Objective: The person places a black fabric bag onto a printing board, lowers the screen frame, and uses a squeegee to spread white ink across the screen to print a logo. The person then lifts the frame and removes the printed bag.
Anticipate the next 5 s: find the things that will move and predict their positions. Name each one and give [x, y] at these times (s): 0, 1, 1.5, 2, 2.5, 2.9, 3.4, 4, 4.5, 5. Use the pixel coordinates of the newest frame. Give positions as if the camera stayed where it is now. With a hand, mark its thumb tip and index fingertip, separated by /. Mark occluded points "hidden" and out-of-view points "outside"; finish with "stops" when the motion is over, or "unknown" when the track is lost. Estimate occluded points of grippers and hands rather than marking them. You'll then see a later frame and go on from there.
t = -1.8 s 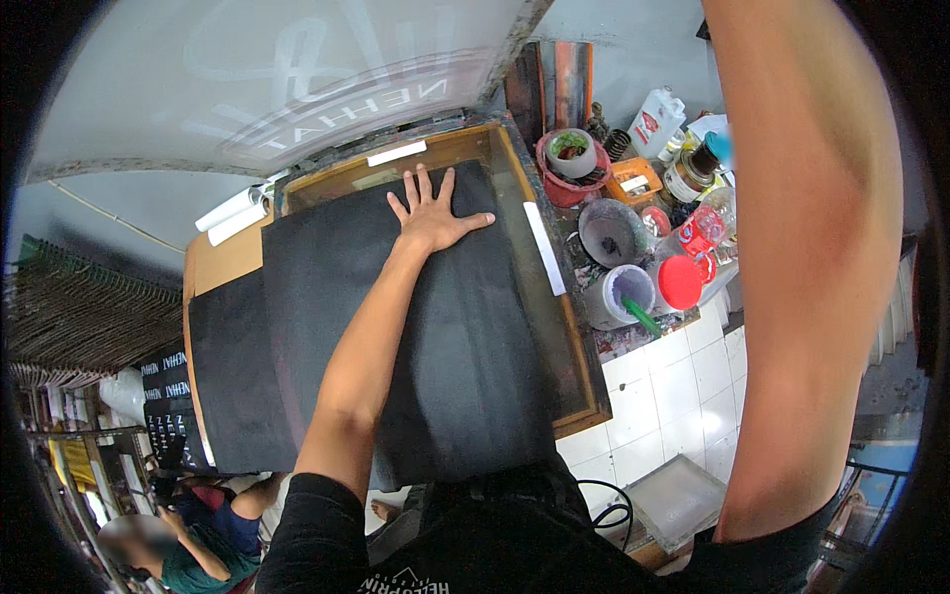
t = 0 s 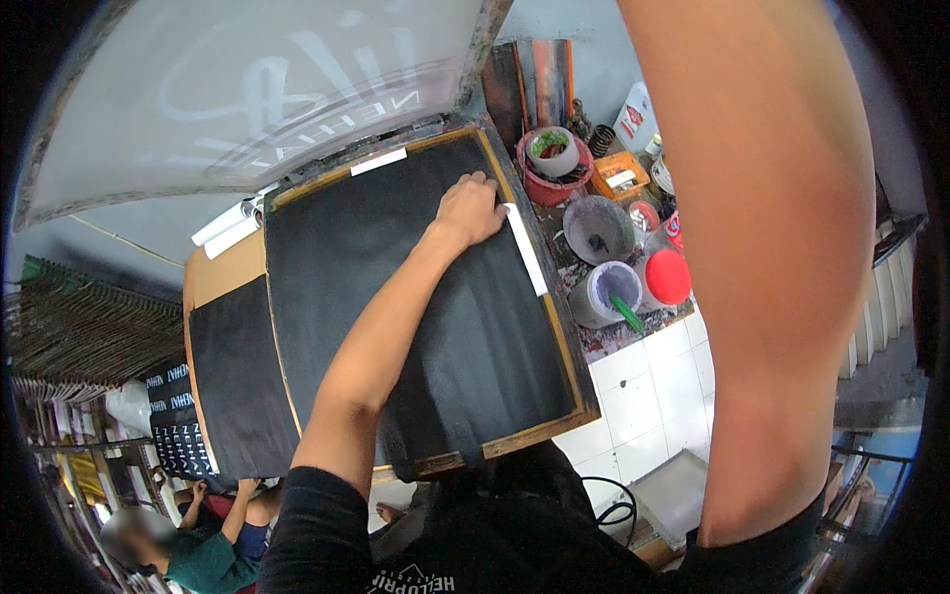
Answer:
black fabric bag: [416, 304] [395, 320] hidden hidden hidden hidden hidden hidden hidden hidden
screen printing frame: hidden hidden [385, 305] [416, 299] [415, 300] [408, 302] [408, 302] [408, 302] [408, 302] [420, 302]
wooden squeegee: hidden hidden [248, 212] [352, 158] [350, 273] [354, 215] [337, 167] [350, 216] [367, 264] [350, 167]
left hand: [511, 220]/[492, 194] [536, 270]/[494, 194] [326, 493]/[340, 465] [377, 471]/[408, 474] [357, 475]/[384, 493] [298, 417]/[322, 431] [282, 199]/[274, 181] [300, 253]/[293, 239] [300, 347]/[267, 318] [365, 488]/[287, 435]

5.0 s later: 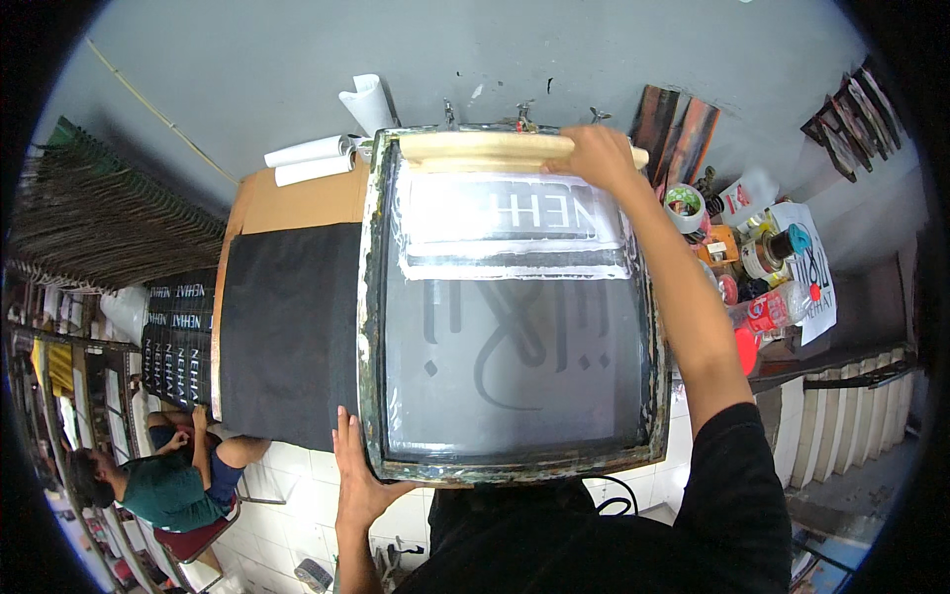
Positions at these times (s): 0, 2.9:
black fabric bag: [291, 333] [415, 344]
screen printing frame: [514, 304] [533, 42]
left hand: [419, 485]/[350, 416] [504, 419]/[506, 372]

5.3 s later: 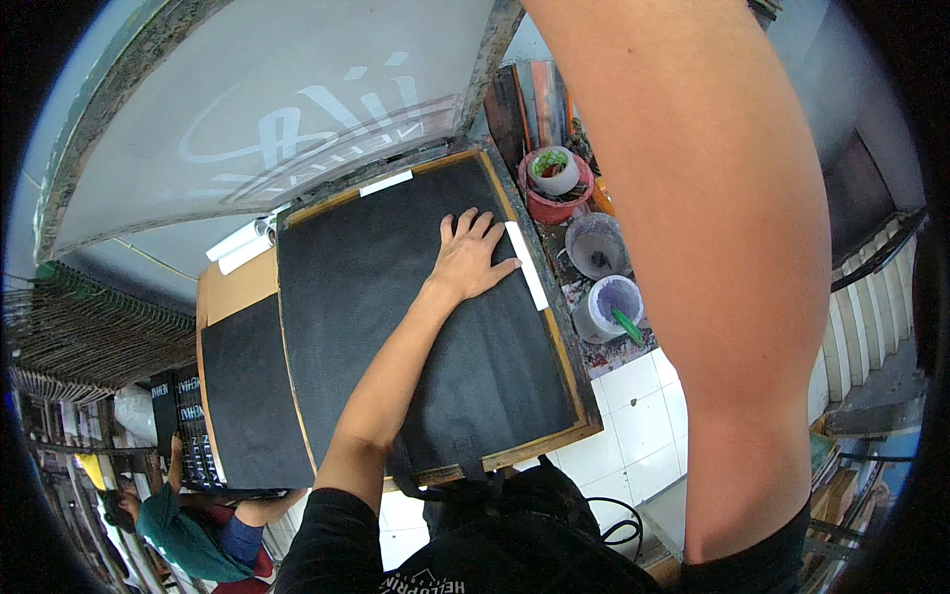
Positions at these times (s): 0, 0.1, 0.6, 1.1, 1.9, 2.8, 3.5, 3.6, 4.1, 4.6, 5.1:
black fabric bag: [423, 319] [423, 321] [418, 343] [410, 386] hidden hidden hidden hidden hidden hidden hidden
screen printing frame: [282, 111] [282, 111] [285, 116] [311, 220] [425, 313] [412, 316] stops
wooden squeegee: hidden hidden hidden hidden [370, 178] [375, 211] [371, 196] [370, 205] [387, 277] [376, 224] [367, 177]
right hand: outside outside outside [240, 196]/[315, 143] [393, 177]/[390, 141] [395, 213]/[394, 194] [396, 203]/[424, 176] [397, 211]/[425, 183] [437, 269]/[435, 249] [415, 223]/[421, 203] [391, 176]/[396, 143]

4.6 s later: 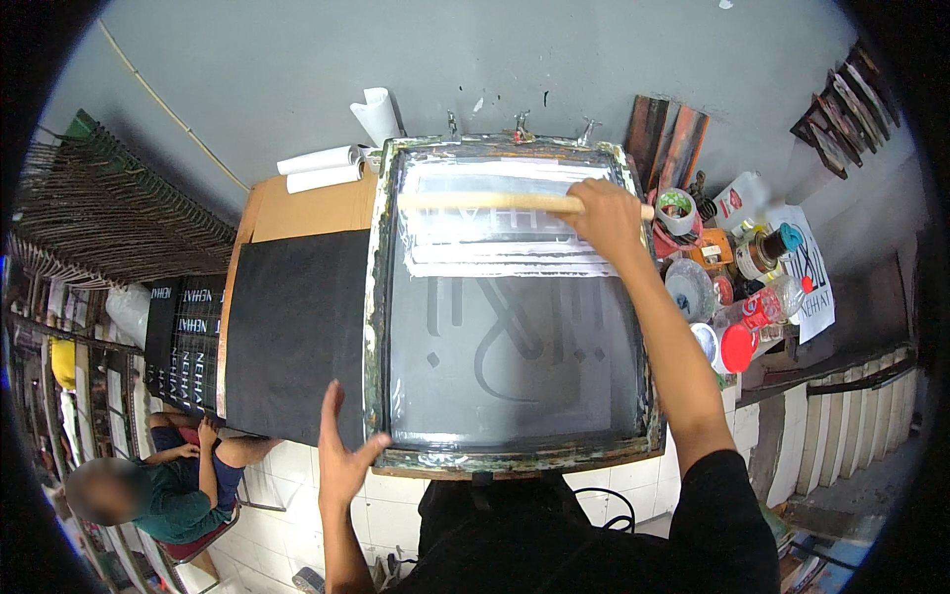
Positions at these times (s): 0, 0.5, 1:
wooden squeegee: [522, 203] [510, 149] [548, 175]
left hand: [393, 439]/[334, 385] [414, 473]/[346, 410] [371, 492]/[257, 432]
right hand: [559, 217]/[572, 200] [535, 159]/[546, 128] [704, 261]/[718, 202]

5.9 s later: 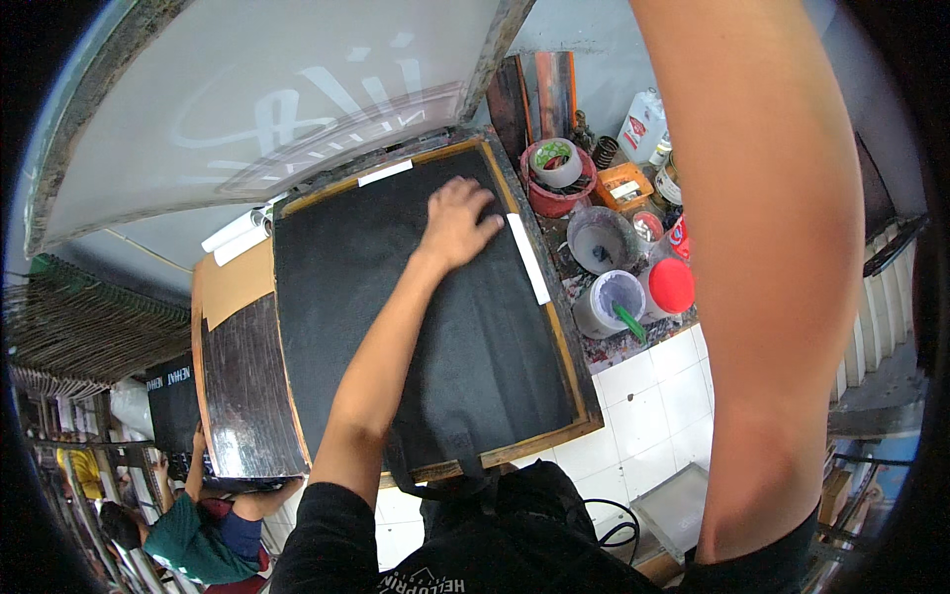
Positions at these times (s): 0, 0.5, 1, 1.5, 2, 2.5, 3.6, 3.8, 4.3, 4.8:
screen printing frame: hidden hidden hidden [272, 97] [278, 93] [278, 92] [393, 315] [378, 314] [376, 304] [372, 304]
wooden squeegee: hidden hidden hidden hidden hidden hidden [355, 168] [360, 168] [374, 202] [352, 170]
left hand: [500, 227]/[483, 194] [527, 284]/[499, 214] [532, 300]/[496, 212] [488, 222]/[438, 181] [446, 200]/[401, 173] [441, 193]/[396, 171] [382, 484]/[406, 480] [331, 484]/[346, 477] [306, 439]/[289, 427] [303, 441]/[289, 428]

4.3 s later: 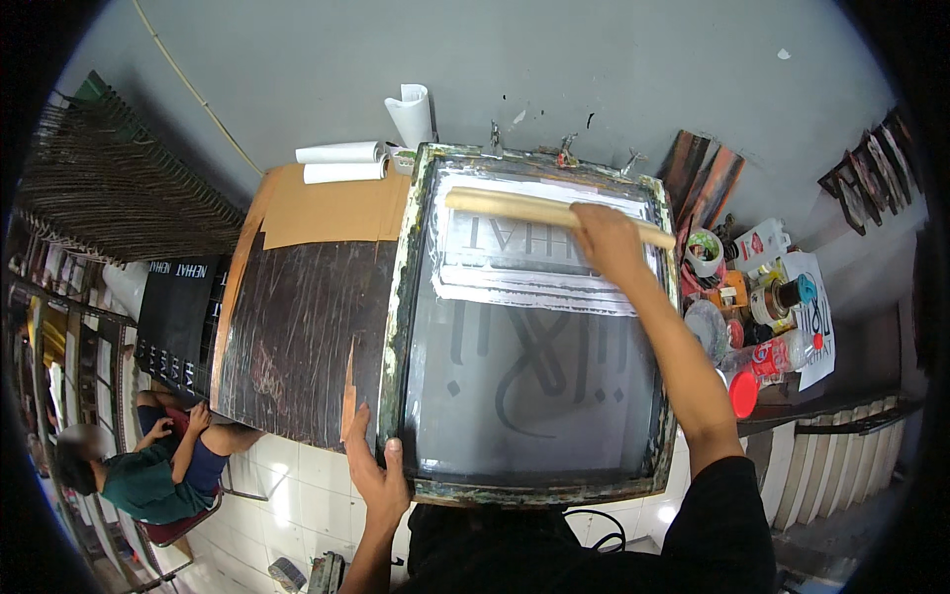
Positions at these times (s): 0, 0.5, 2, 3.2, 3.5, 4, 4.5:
wooden squeegee: [557, 215] [542, 168] [553, 203] [561, 243] [556, 263] [550, 294] [567, 179]
left hand: [396, 440]/[366, 413] [393, 442]/[366, 415] [371, 438]/[356, 413] [382, 431]/[359, 407] [384, 433]/[358, 408] [384, 435]/[359, 410] [420, 311]/[389, 265]
right hand: [573, 227]/[576, 206] [534, 180]/[560, 164] [556, 198]/[558, 191] [550, 255]/[565, 235] [548, 273]/[565, 260] [560, 307]/[559, 294] [563, 200]/[566, 171]

